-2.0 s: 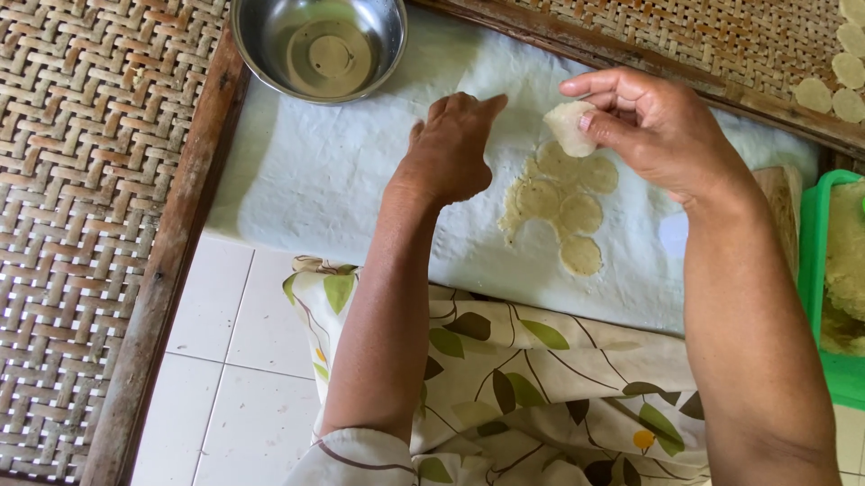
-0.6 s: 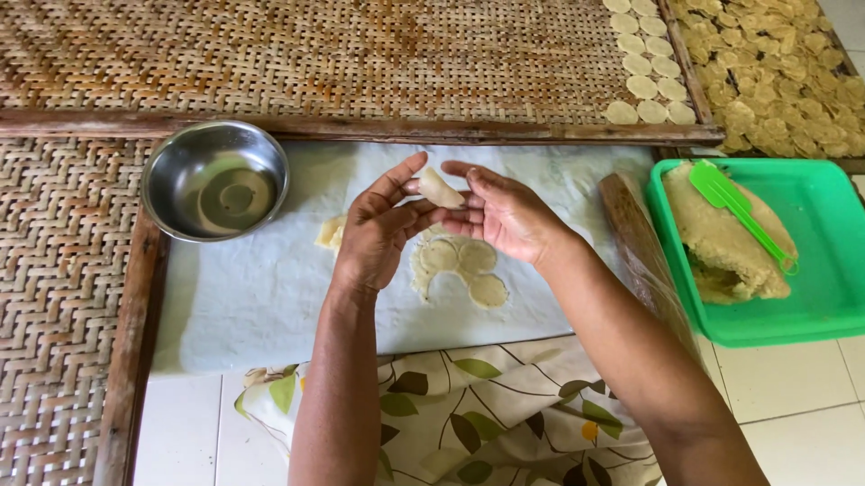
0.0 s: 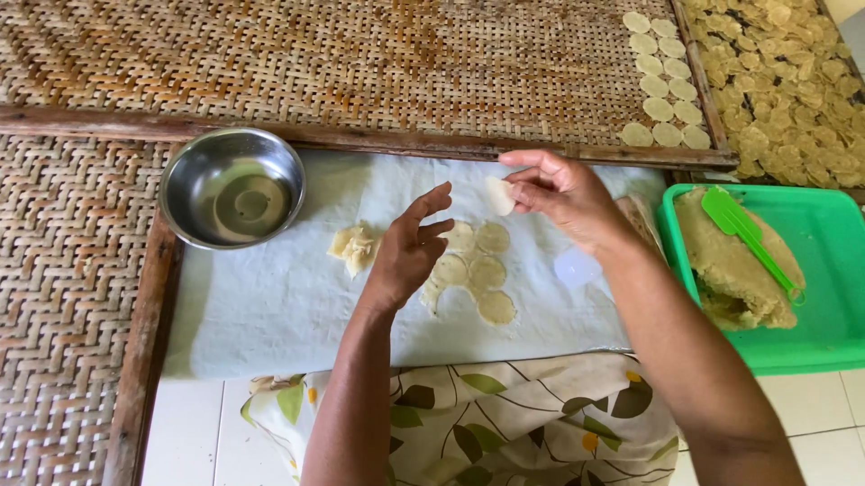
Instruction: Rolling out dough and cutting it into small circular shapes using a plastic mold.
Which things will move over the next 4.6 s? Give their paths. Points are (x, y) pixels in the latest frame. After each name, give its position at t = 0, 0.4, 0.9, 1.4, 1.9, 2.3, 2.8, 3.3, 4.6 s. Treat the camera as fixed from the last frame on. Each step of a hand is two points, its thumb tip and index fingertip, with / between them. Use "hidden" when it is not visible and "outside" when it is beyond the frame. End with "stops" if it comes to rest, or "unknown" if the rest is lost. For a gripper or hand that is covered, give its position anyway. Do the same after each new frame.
thin round dough disc: (499, 194) (600, 114) (608, 108) (620, 110) (625, 109) (624, 124) stops
left hand: (440, 243)/(448, 187) (429, 240)/(444, 186) (430, 233)/(442, 191) (428, 235)/(440, 196) (429, 235)/(440, 193) (418, 223)/(421, 190) (398, 288)/(409, 265) (417, 257)/(442, 224) (420, 262)/(432, 253)
right hand: (519, 188)/(507, 161) (611, 110)/(601, 87) (626, 100)/(618, 86) (640, 106)/(631, 91) (648, 117)/(626, 94) (651, 102)/(639, 84) (555, 290)/(540, 281) (579, 287)/(566, 275) (569, 291)/(555, 278)

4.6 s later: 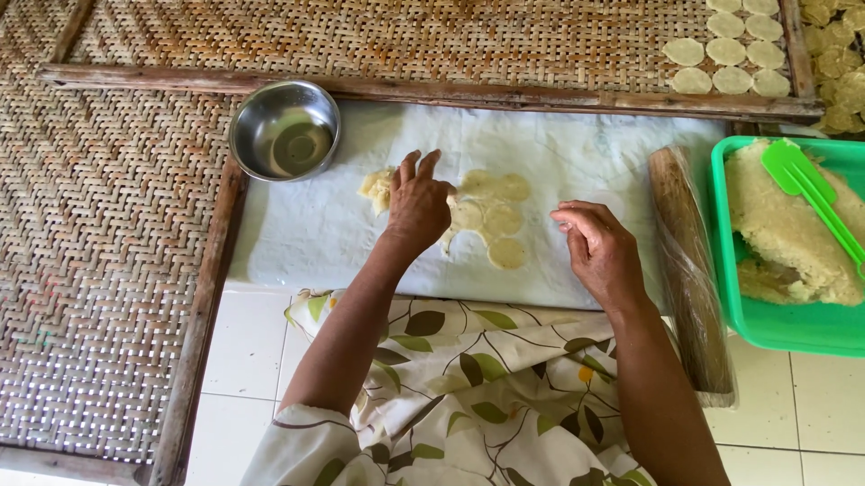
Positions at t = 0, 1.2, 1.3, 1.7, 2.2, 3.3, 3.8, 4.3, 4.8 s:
left hand: (438, 203)/(451, 196) (436, 219)/(437, 210) (437, 219)/(438, 210) (438, 219)/(438, 210) (441, 223)/(442, 213) (419, 201)/(422, 196) (387, 193)/(383, 196) (382, 200)/(384, 196) (385, 200)/(379, 193)
right hand: (573, 226)/(556, 211) (454, 224)/(454, 213) (455, 224)/(456, 216) (469, 223)/(466, 213) (462, 226)/(461, 217) (501, 197)/(494, 190) (745, 150)/(711, 119) (768, 144)/(733, 140) (728, 125)/(720, 128)

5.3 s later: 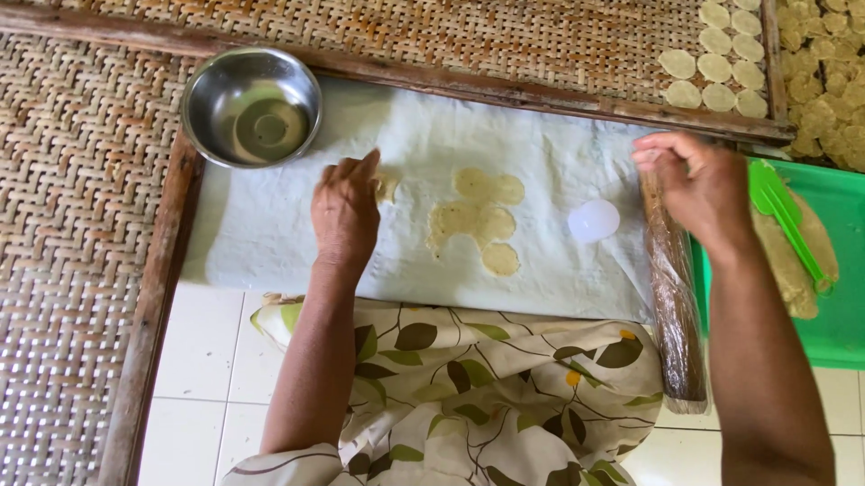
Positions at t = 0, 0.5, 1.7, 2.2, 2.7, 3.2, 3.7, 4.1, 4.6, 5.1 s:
left hand: (375, 184)/(376, 164) (391, 211)/(407, 196) (445, 263)/(445, 244) (377, 184)/(371, 179) (361, 163)/(360, 157) (366, 186)/(381, 170) (365, 192)/(377, 178) stops
right hand: (656, 154)/(641, 145) (513, 219)/(492, 202) (468, 254)/(452, 246) (540, 200)/(514, 188) (510, 211)/(473, 202) (507, 200)/(481, 200) (510, 202)/(506, 189) (492, 223)/(500, 209) (487, 241)/(475, 236) (479, 250)/(472, 240)

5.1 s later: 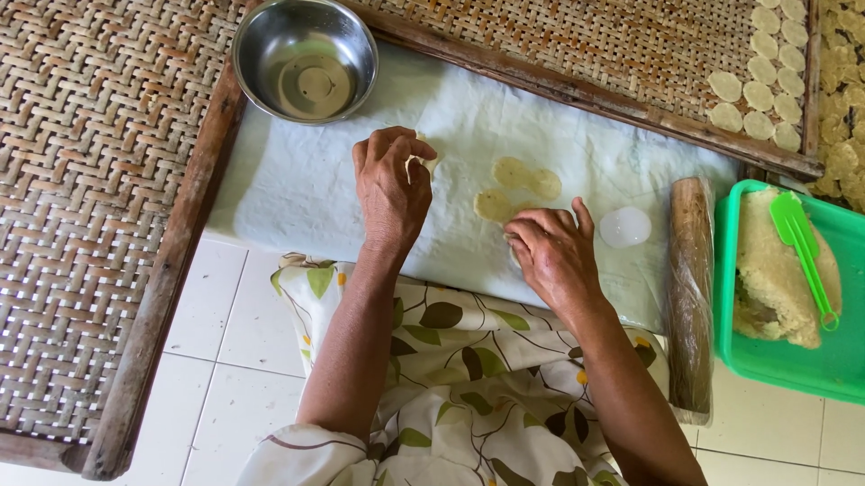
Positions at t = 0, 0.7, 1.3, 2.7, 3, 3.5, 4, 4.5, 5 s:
small translucent plastic mold: (624, 227) (624, 227) (624, 227) (645, 213) (676, 196) stops
left hand: (411, 169)/(426, 157) (411, 170)/(428, 157) (397, 169)/(415, 153) (478, 213)/(478, 207) (526, 293)/(518, 290) (532, 298)/(519, 292) (529, 302)/(520, 293) (523, 299)/(518, 287) (510, 296)/(505, 282)
right hand: (513, 244)/(509, 233) (515, 237)/(517, 225) (492, 244)/(496, 233) (654, 225)/(657, 201) (618, 212)/(604, 187) (564, 213)/(542, 193) (576, 188)/(562, 175) (465, 162)/(434, 156) (456, 140)/(430, 140)

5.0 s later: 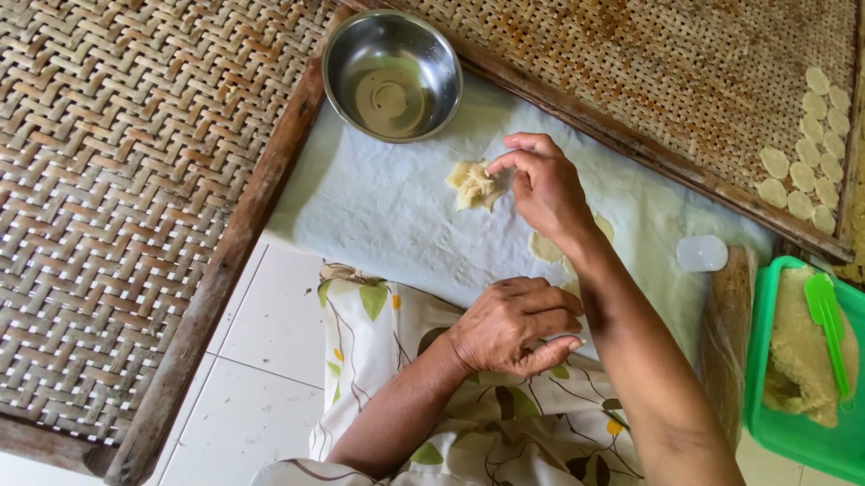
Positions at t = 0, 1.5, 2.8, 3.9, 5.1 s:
left hand: (574, 342)/(569, 328) (514, 265)/(523, 238) (563, 214)/(577, 187) (591, 363)/(603, 358) (599, 367)/(612, 364)
right hand: (520, 173)/(495, 169) (456, 148)/(468, 128) (615, 292)/(595, 272) (596, 243)/(610, 236) (621, 242)/(617, 233)

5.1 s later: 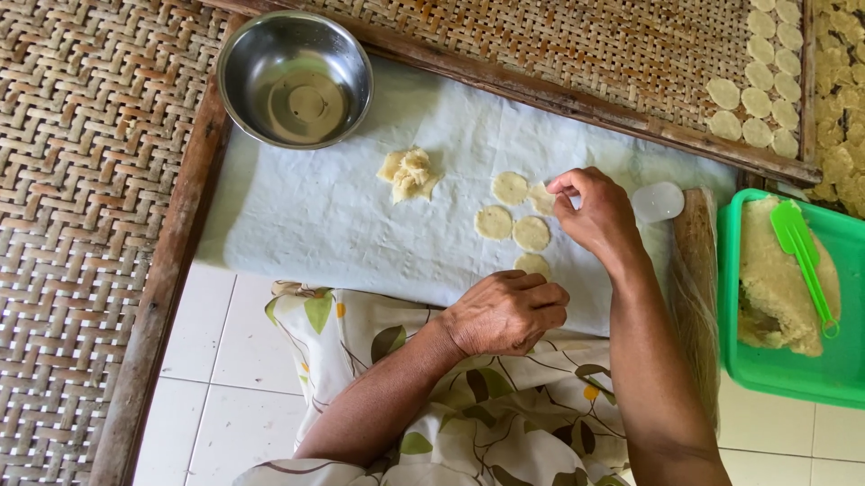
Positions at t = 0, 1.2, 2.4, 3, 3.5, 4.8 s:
thin round dough disc: (545, 198) (513, 218) (569, 235) (737, 93) (742, 38) (757, 53)
left hand: (540, 326)/(550, 321) (476, 206)/(501, 197) (519, 217)/(535, 198) (547, 169)/(548, 145) (532, 161)/(538, 148) (523, 166)/(533, 154)
right hand: (559, 197)/(554, 188) (535, 246)/(523, 224) (577, 232)/(569, 210) (733, 97)/(730, 77) (749, 46)/(747, 35) (767, 79)/(755, 54)

